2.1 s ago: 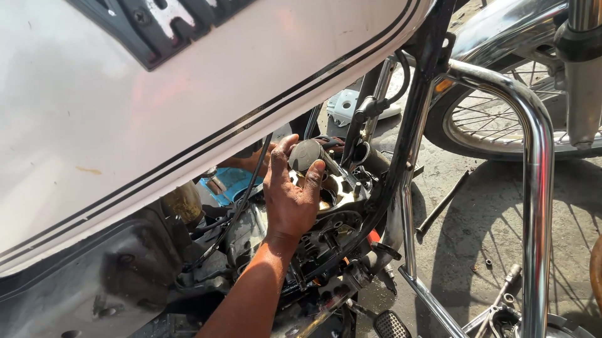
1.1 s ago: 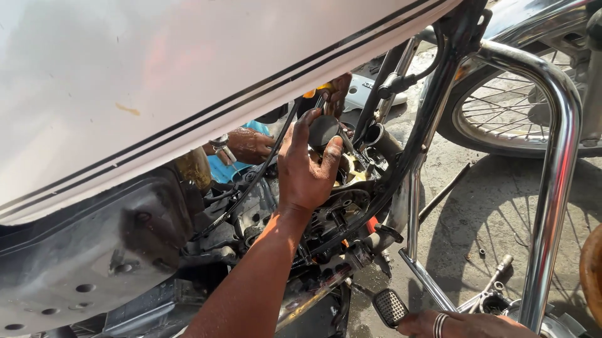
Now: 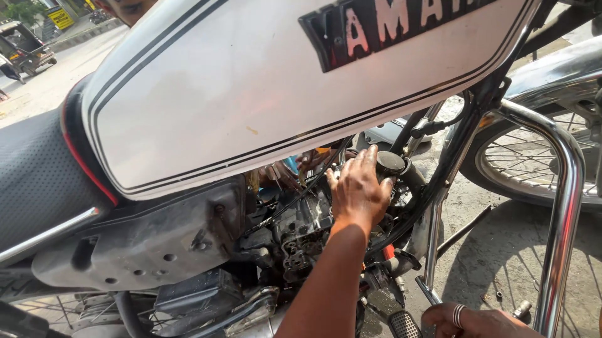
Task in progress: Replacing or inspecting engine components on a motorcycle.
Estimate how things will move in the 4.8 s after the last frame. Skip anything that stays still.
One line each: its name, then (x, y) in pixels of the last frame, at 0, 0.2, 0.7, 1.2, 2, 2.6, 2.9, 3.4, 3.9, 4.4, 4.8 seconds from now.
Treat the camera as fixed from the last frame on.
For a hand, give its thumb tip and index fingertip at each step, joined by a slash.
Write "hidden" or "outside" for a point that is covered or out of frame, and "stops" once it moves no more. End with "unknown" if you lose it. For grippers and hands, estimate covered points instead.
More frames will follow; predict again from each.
left hand: (390, 180)/(370, 147) (372, 213)/(335, 173) (364, 250)/(317, 204) (354, 244)/(312, 193) (337, 238)/(306, 201) (344, 224)/(320, 218) (327, 241)/(304, 193) (335, 264)/(294, 218) (342, 249)/(300, 213) (356, 236)/(304, 199) (369, 224)/(315, 189)
right hand: (443, 334)/(426, 318) (447, 336)/(428, 312) outside/(438, 323) (441, 337)/(440, 316) outside/(448, 321) outside/(433, 326) outside/(441, 325) (428, 329)/(438, 318) outside/(430, 331) outside/(434, 329) (414, 337)/(427, 326)

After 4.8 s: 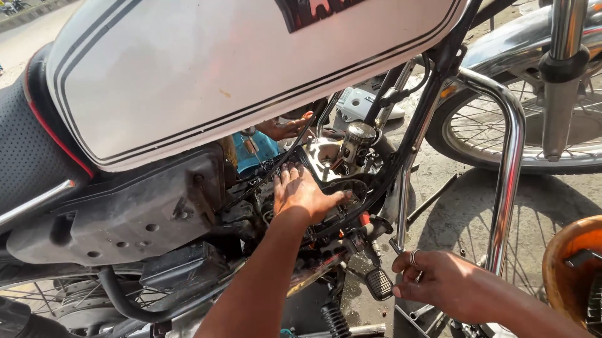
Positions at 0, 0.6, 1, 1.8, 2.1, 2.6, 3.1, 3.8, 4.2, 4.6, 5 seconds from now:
metal engine piston: (358, 141) (358, 141) (358, 141) (361, 138) (353, 140) (345, 132) (383, 121) (357, 137) (355, 136) (351, 134) (352, 131)
left hand: (350, 193)/(298, 163) (341, 203)/(299, 164) (332, 183)/(302, 171) (361, 152)/(344, 127) (353, 150)/(340, 129) (355, 150)/(332, 110) (392, 134)/(361, 101) (367, 151)/(349, 127) (368, 148)/(356, 125) (365, 144)/(353, 124) (365, 144)/(351, 123)
right hand: (391, 289)/(403, 281) (386, 288)/(393, 280) (385, 284)/(397, 274) (386, 283)/(392, 271) (387, 281)/(392, 273) (413, 235)/(405, 250) (433, 246)/(421, 256) (395, 277)/(403, 269) (400, 275)/(404, 267) (396, 276)/(403, 267) (390, 276)/(398, 267)

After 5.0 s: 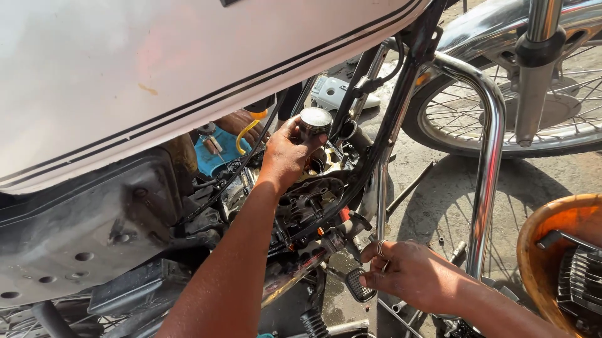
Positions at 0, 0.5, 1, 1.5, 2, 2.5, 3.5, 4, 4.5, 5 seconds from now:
green-handled screwdriver: hidden hidden hidden hidden hidden outside hidden hidden outside (329, 231)
left hand: (327, 139)/(312, 116) (323, 144)/(311, 122) (323, 141)/(312, 117) (322, 139)/(308, 116) (321, 134)/(304, 118) (319, 132)/(301, 116) (311, 136)/(293, 134) (315, 132)/(297, 124) (321, 129)/(301, 119) (326, 133)/(303, 122)
right hand: (357, 278)/(366, 266) (359, 282)/(371, 269) (357, 281)/(367, 266) (354, 280)/(363, 269) (351, 282)/(360, 269) (354, 273)/(364, 253) unknown

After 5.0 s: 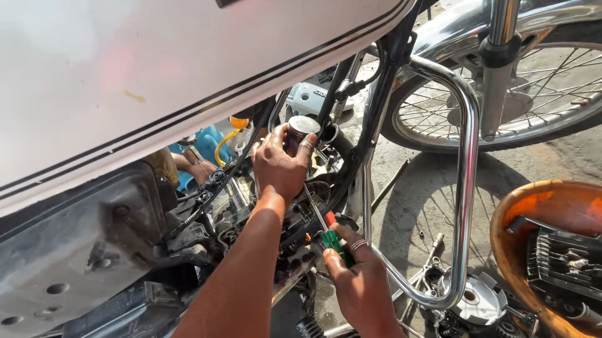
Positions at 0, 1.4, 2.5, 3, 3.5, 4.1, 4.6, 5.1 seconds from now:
green-handled screwdriver: (325, 231) (350, 179) (365, 141) (352, 121) (338, 121) (324, 116) (338, 121) (334, 133)
left hand: (314, 136)/(290, 127) (310, 144)/(296, 123) (313, 145)/(292, 117) (310, 147)/(287, 118) (312, 146)/(288, 116) (306, 145)/(288, 113) (306, 141)/(284, 112) (308, 144)/(289, 114)
right hand: (331, 255)/(338, 228) (357, 196)/(350, 185) (367, 152)/(372, 135) (358, 130)/(365, 110) (350, 122)/(356, 107) (347, 112)/(336, 91) (348, 132)/(379, 131) (350, 142)/(390, 151)

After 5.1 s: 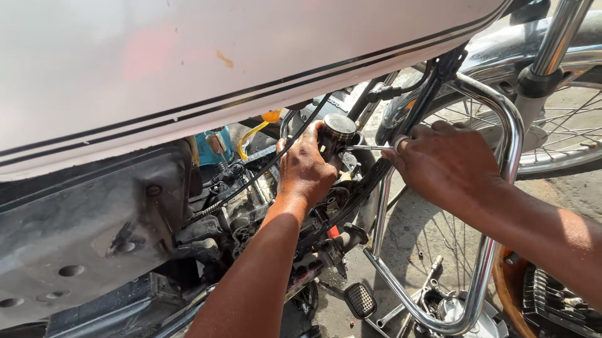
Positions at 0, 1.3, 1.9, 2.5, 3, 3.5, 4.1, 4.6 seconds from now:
green-handled screwdriver: (380, 148) (358, 134) (406, 138) (408, 152) (406, 164) (399, 175) (397, 176) (365, 157)
right hand: (385, 159)/(424, 173) (379, 138)/(385, 119) (377, 156)/(416, 156) (371, 157)/(396, 160) (380, 163)/(360, 147) (371, 163)/(371, 159) (366, 163)/(372, 165) (357, 157)/(361, 147)

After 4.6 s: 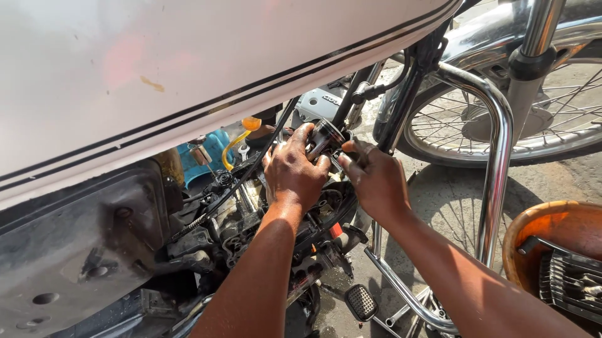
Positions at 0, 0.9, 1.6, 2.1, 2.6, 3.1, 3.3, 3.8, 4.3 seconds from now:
metal engine piston: (325, 138) (333, 141) (339, 153) stops
green-handled screwdriver: (352, 160) (405, 143) outside (584, 275) outside (516, 329) (425, 289) (367, 276) (362, 182)
left hand: (325, 157)/(311, 126) (332, 151)/(314, 123) (346, 312)/(344, 273) (328, 333)/(330, 297) (334, 330)/(331, 299) (324, 327)/(319, 296) (330, 326)/(320, 296) (350, 303)/(352, 301) (340, 167)/(334, 164)
right hand: (344, 160)/(347, 150) (389, 158)/(393, 158) (563, 255)/(563, 253) (574, 292)/(571, 291) (556, 280)/(573, 287) (456, 266)/(444, 266) (394, 261)/(382, 274) (384, 227)/(366, 241) (408, 196)/(395, 204)

